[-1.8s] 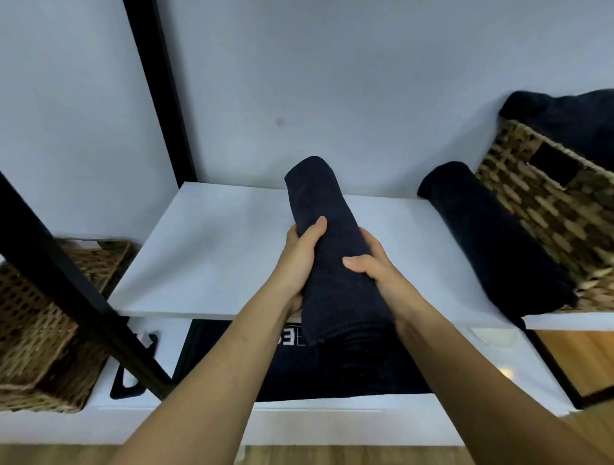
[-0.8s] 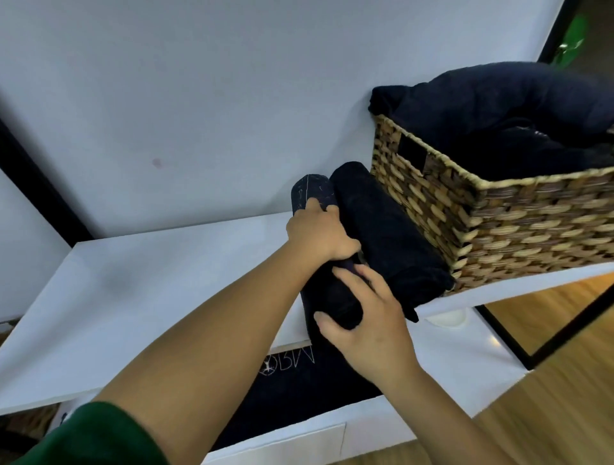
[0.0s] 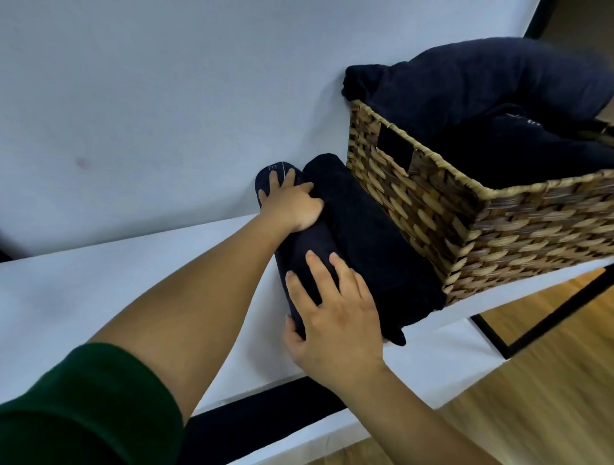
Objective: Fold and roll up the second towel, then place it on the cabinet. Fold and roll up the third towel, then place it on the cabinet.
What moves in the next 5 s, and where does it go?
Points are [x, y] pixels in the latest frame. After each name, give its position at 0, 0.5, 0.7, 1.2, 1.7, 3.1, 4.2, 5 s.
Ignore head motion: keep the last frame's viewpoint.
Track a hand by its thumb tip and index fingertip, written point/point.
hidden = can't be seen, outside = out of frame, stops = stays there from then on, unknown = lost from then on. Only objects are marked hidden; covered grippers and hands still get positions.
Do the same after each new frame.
navy towel with white logo: [305, 249] [305, 249] [307, 251] [299, 282] [313, 246] [379, 207] [363, 217] hidden
navy towel with white logo: [259, 412] [259, 412] [259, 412] [259, 412] [259, 412] [259, 412] [259, 412] [253, 355]
left hand: [318, 200]/[312, 181] [313, 193]/[309, 175] [316, 198]/[305, 176] [297, 239]/[287, 244] [302, 187]/[309, 189] [384, 154]/[371, 133] outside/[298, 436] outside
right hand: [296, 320]/[300, 275] [300, 330]/[298, 285] [303, 330]/[300, 285] [305, 382]/[321, 313] [345, 349]/[338, 275] [378, 281]/[393, 257] [298, 460]/[312, 405] [249, 433]/[250, 438]

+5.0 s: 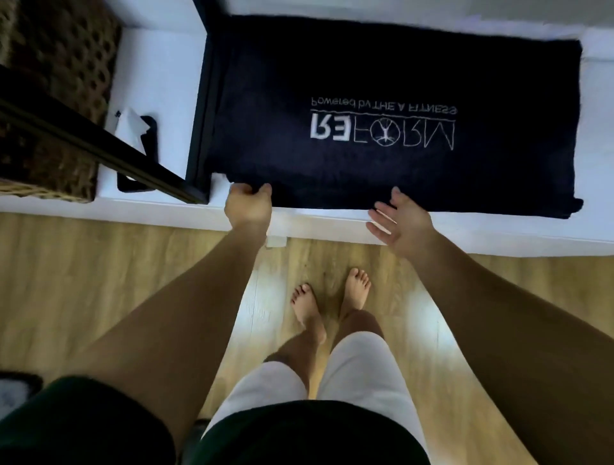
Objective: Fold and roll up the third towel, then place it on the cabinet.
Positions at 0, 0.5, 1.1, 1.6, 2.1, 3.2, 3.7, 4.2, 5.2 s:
navy towel with white logo: [389, 115] [390, 118] [388, 117] [387, 118] [388, 120] [387, 152] hidden hidden outside
left hand: [270, 186]/[266, 195] [291, 169]/[285, 181] [287, 169]/[282, 175] [253, 128]/[253, 131] [247, 140]/[248, 144] [213, 167]/[216, 159] unknown
right hand: [389, 190]/[380, 197] [414, 163]/[406, 174] [472, 169]/[461, 170] [518, 160]/[511, 165] [544, 170]/[533, 174] [571, 197]/[583, 191] unknown

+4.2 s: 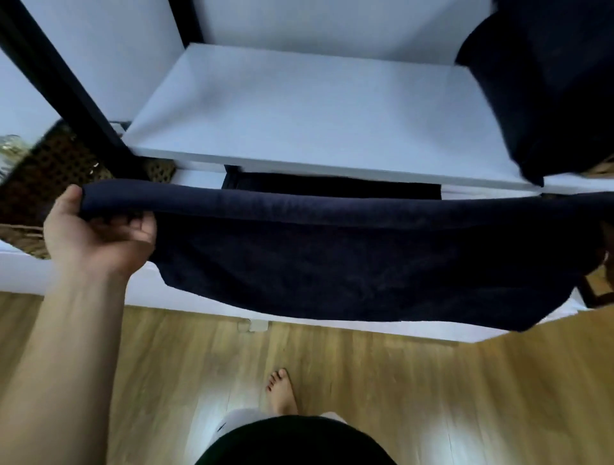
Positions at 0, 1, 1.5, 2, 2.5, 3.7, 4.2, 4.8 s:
navy towel with white logo: hidden [330, 159] [296, 146] [294, 128] [284, 127] [262, 119] [253, 91] [257, 88]

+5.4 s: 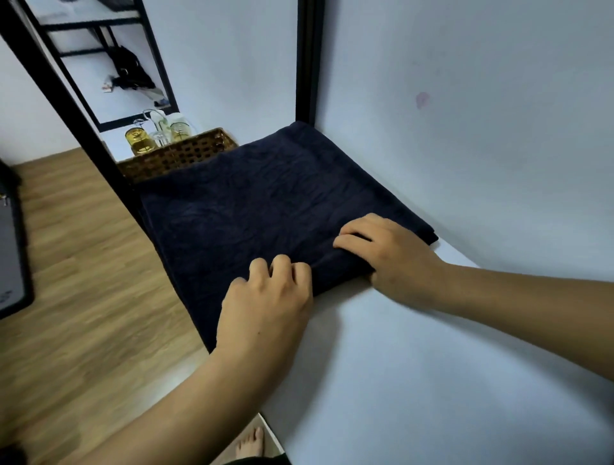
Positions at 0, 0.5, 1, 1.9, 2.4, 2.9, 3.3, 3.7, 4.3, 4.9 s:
navy towel with white logo: [273, 216] [266, 217] [266, 212] [260, 208] [259, 207] [266, 217] [261, 211] [254, 214] [255, 211] [262, 205]
left hand: [267, 302]/[286, 291] [234, 320]/[248, 310] [218, 283]/[203, 287] [231, 312]/[238, 292] [216, 283]/[233, 275] [229, 277]/[246, 268] [216, 259]/[234, 239] [237, 299]/[244, 258] [221, 297]/[239, 259] [239, 236]/[244, 220]
right hand: [384, 260]/[342, 241] [408, 228]/[384, 231] [382, 207]/[379, 197] [403, 222]/[388, 216] [385, 215]/[376, 201] [386, 224]/[368, 225] [365, 212]/[367, 206] [397, 209]/[374, 212] [354, 231]/[337, 205] [319, 217]/[309, 213]

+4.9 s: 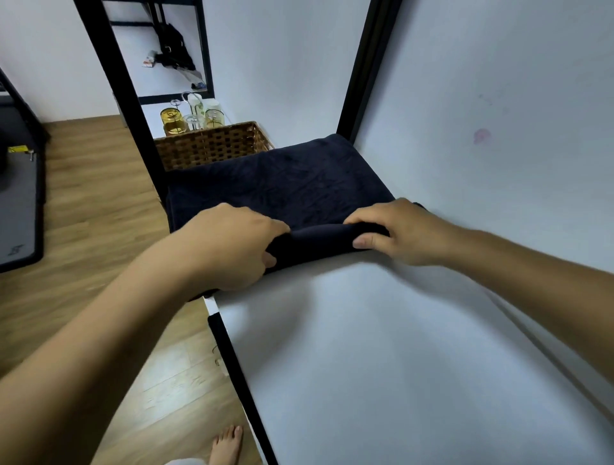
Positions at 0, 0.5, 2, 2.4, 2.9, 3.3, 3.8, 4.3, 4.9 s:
navy towel with white logo: [297, 216] [291, 215] [296, 229] [302, 230] [309, 246] [311, 238] [304, 247] [310, 252] [316, 256]
left hand: [270, 244]/[276, 227] [288, 253]/[257, 240] [302, 276]/[274, 254] [309, 259]/[276, 260] [309, 316]/[288, 258] [321, 262]/[286, 251] [306, 299]/[274, 250] [314, 302]/[275, 275] [324, 309]/[281, 271]
right hand: [352, 238]/[342, 231] [346, 225]/[344, 222] [352, 244]/[341, 230] [359, 262]/[340, 233] [371, 266]/[348, 254] [346, 282]/[336, 235] [366, 278]/[342, 253] [348, 293]/[336, 252] [359, 269]/[346, 242]

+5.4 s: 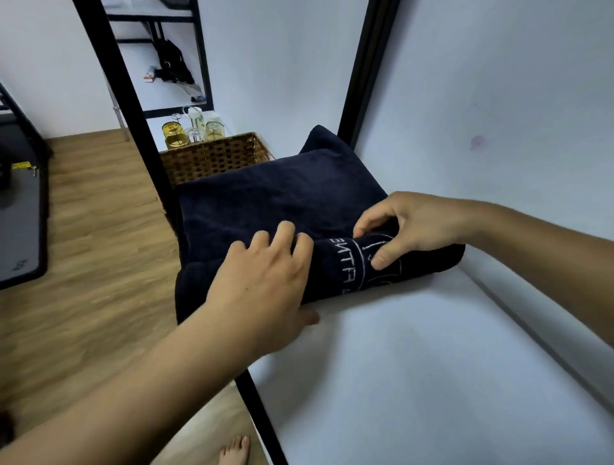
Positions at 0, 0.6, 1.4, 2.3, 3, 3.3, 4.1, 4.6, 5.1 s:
navy towel with white logo: [321, 249] [311, 246] [321, 254] [331, 271] [326, 261] [327, 263] [331, 250] [333, 237] [338, 255]
left hand: [323, 316]/[298, 246] [328, 295]/[290, 262] [321, 311]/[304, 239] [310, 319]/[311, 259] [308, 306]/[308, 251] [302, 299]/[302, 257] [308, 281]/[308, 236] [307, 257]/[320, 202] [309, 261]/[326, 207]
right hand: [369, 271]/[354, 246] [336, 283]/[322, 241] [345, 297]/[338, 268] [351, 326]/[347, 291] [349, 311]/[346, 272] [341, 313]/[333, 255] [338, 290]/[328, 215] [324, 261]/[323, 232] [304, 246]/[332, 213]

